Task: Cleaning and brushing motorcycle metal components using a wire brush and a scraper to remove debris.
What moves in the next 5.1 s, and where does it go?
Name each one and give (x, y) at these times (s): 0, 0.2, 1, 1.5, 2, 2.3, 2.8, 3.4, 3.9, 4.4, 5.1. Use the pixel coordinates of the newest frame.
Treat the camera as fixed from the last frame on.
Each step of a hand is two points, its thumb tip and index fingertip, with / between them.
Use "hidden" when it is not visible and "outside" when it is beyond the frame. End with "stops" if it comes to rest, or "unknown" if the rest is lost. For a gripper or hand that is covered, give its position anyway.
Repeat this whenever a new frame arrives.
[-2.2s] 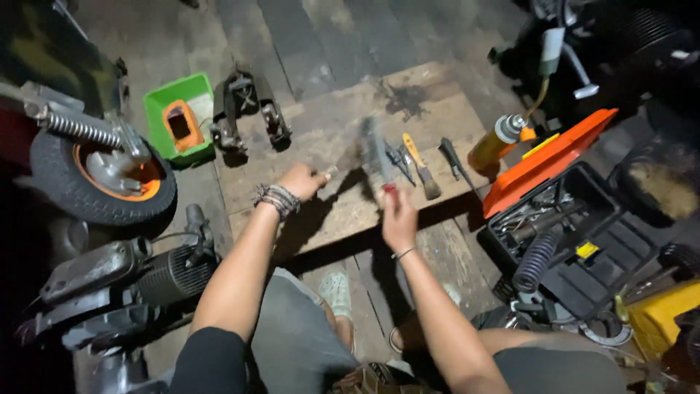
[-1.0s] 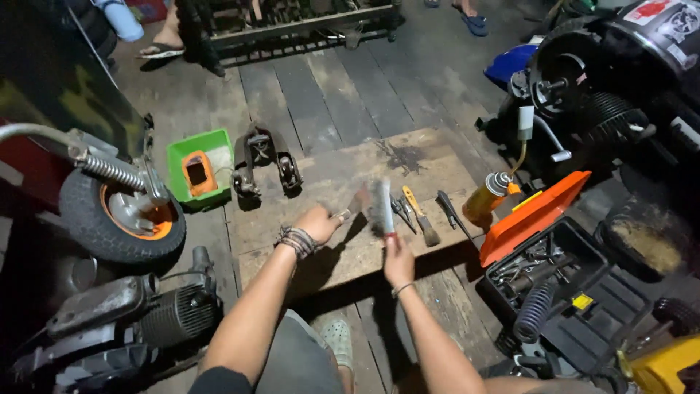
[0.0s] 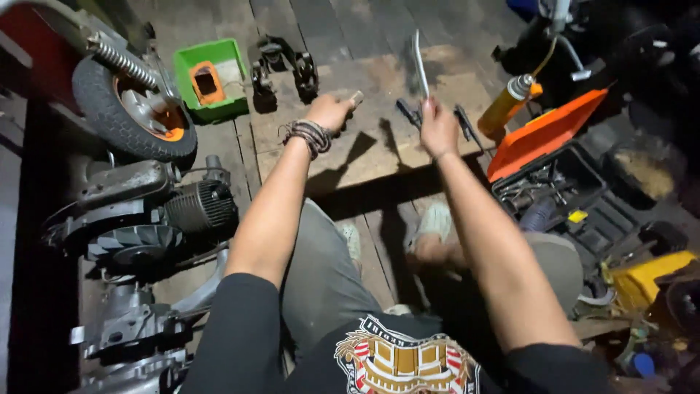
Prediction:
wire brush with red handle: (421, 77) (396, 40) (421, 38) (383, 47) (384, 60) (393, 61) (383, 79) (394, 77) (406, 73) (414, 64) (381, 84)
rusty metal scraper: (359, 96) (351, 100) (351, 104) (346, 94) (345, 108) (352, 104) (351, 99) (351, 105) (351, 114) (355, 112) (346, 110)
left hand: (357, 104)/(347, 114) (345, 105)/(333, 124) (346, 114)/(345, 127) (344, 106)/(347, 117) (343, 115)/(344, 122) (346, 116)/(349, 124) (348, 110)/(350, 121) (346, 116)/(345, 130) (345, 124)/(341, 137) (348, 120)/(344, 133) (353, 126)/(338, 124)
right hand: (424, 104)/(423, 111) (415, 63)/(418, 80) (440, 70)/(436, 73) (403, 76)/(407, 76) (406, 85)/(408, 86) (416, 89)/(416, 94) (406, 99)/(411, 98) (406, 102)/(415, 107) (417, 99)/(418, 105) (423, 89)/(428, 101) (406, 104)/(411, 102)

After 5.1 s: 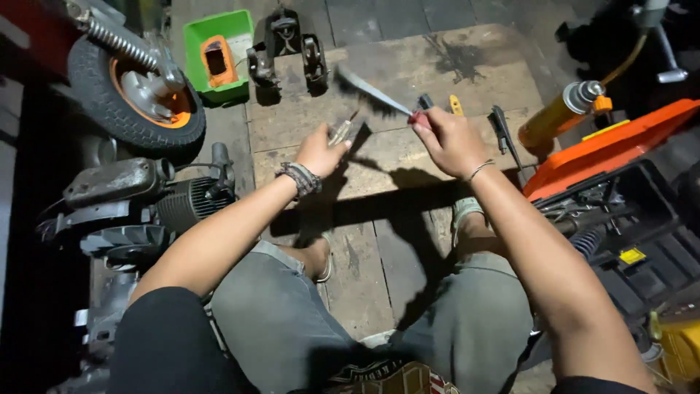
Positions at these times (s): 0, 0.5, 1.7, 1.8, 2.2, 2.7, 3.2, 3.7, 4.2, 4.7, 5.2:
wire brush with red handle: (388, 101) (407, 76) (459, 93) (464, 95) (453, 104) (341, 123) (357, 105) (360, 90) (393, 64) (361, 96) (362, 109)
rusty metal scraper: (348, 125) (353, 128) (368, 142) (366, 138) (312, 131) (256, 134) (271, 122) (269, 110) (282, 107) (274, 120) (268, 126)
left hand: (353, 146)/(338, 140) (347, 150)/(335, 142) (371, 162)/(357, 133) (366, 159)/(355, 130) (312, 147)/(293, 117) (271, 162)/(255, 138) (286, 148)/(280, 133) (282, 144)/(276, 128) (297, 141)/(290, 128) (285, 151)/(279, 137) (284, 150)/(275, 136)
right hand: (418, 129)/(424, 126) (432, 114)/(444, 118) (473, 122)/(482, 130) (481, 123)/(486, 135) (467, 128)/(477, 137) (363, 139)/(365, 136) (353, 123)/(364, 128) (360, 104)/(366, 109) (385, 79)/(388, 88) (362, 111)/(364, 119) (360, 124)/(367, 127)

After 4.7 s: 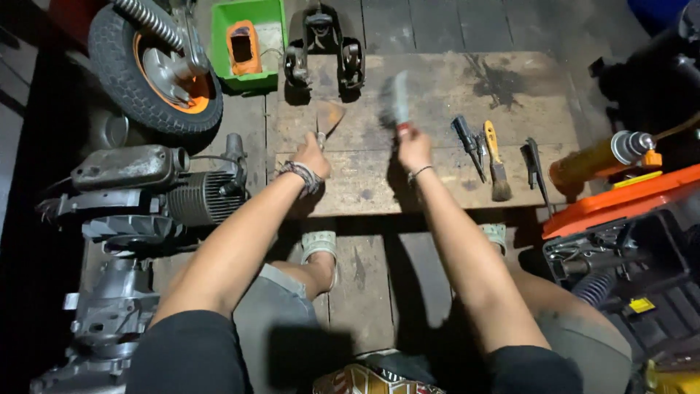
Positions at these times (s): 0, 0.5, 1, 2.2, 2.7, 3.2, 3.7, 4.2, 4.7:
wire brush with red handle: (401, 109) (400, 122) (458, 128) (436, 145) (439, 153) stops
rusty metal scraper: (323, 132) (319, 135) (353, 139) (400, 156) stops
metal motorcycle front fork: (322, 46) (322, 46) (322, 46) (322, 46) (322, 46) (322, 46) (320, 36) (322, 31) (309, 17)
left hand: (321, 160)/(315, 145) (320, 160)/(312, 143) (353, 168)/(346, 141) (344, 171)/(332, 149) (298, 173)/(286, 145) (283, 72)/(253, 59) (302, 55)/(287, 42) (298, 52)/(289, 58) (296, 81)/(289, 76)
right hand: (403, 127)/(402, 134) (399, 140)/(403, 143) (443, 151)/(449, 150) (435, 174)/(451, 163) (423, 105)/(443, 86) (351, 75)/(371, 59) (349, 67)/(349, 30) (360, 77)/(346, 43) (350, 100)/(345, 74)

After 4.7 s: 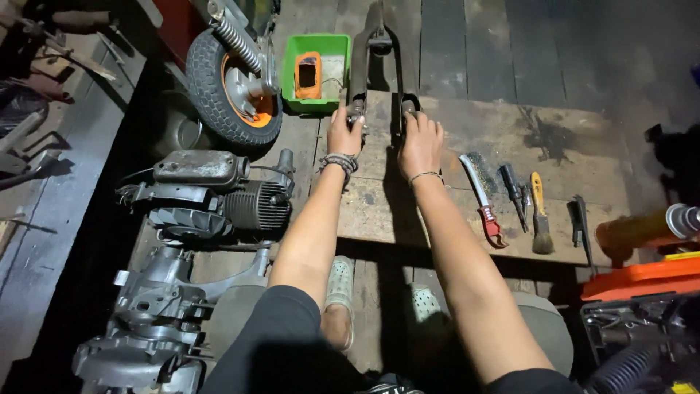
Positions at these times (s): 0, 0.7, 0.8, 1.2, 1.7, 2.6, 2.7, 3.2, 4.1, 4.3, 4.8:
metal motorcycle front fork: (378, 60) (382, 56) (380, 56) (389, 65) (392, 68) (385, 103) (385, 102) (386, 110) (388, 116) (388, 116) (392, 122)
left hand: (360, 117)/(354, 112) (361, 150)/(351, 152) (360, 151)/(350, 157) (355, 160)/(347, 165) (354, 171)/(348, 175) (352, 200)/(345, 205) (353, 200)/(345, 205) (354, 194)/(346, 200) (357, 180)/(348, 184) (358, 181)/(349, 183) (374, 185)/(355, 178)
right hand: (407, 141)/(407, 116) (404, 168)/(404, 153) (403, 169)/(403, 158) (402, 179)/(403, 174) (405, 191)/(405, 185) (406, 225)/(407, 222) (403, 224)/(407, 223) (405, 219)/(410, 220) (410, 205)/(411, 202) (408, 208)/(412, 202) (409, 212)/(414, 198)

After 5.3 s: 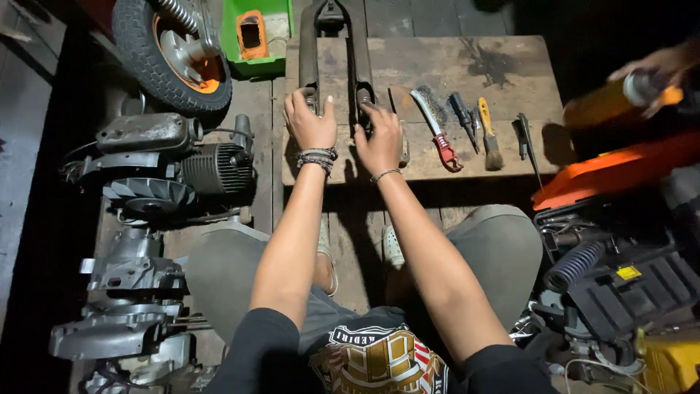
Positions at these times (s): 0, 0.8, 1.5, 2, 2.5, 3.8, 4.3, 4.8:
left hand: (331, 101)/(309, 92) (364, 30)/(346, 9) (455, 122)/(444, 101) (545, 117)/(526, 109) (618, 178)/(611, 168) (644, 237)/(663, 225) (586, 217)/(595, 211) (546, 207)/(552, 205)
right hand: (358, 130)/(360, 109) (387, 42)/(393, 30) (489, 120)/(500, 104) (538, 110)/(551, 106) (628, 201)/(643, 201) (666, 229)/(650, 241) (619, 222)/(612, 234) (533, 287)/(540, 295)

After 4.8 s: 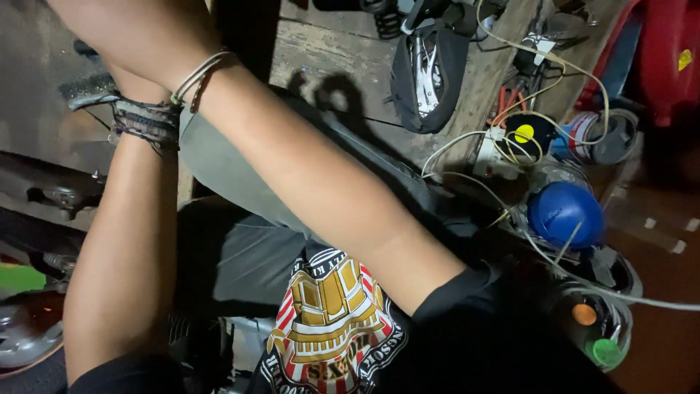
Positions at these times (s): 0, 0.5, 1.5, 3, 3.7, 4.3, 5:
left hand: (244, 9)/outside outside outside outside outside outside outside
right hand: (356, 77)/(370, 70) outside outside outside outside outside (71, 141)/(82, 116)

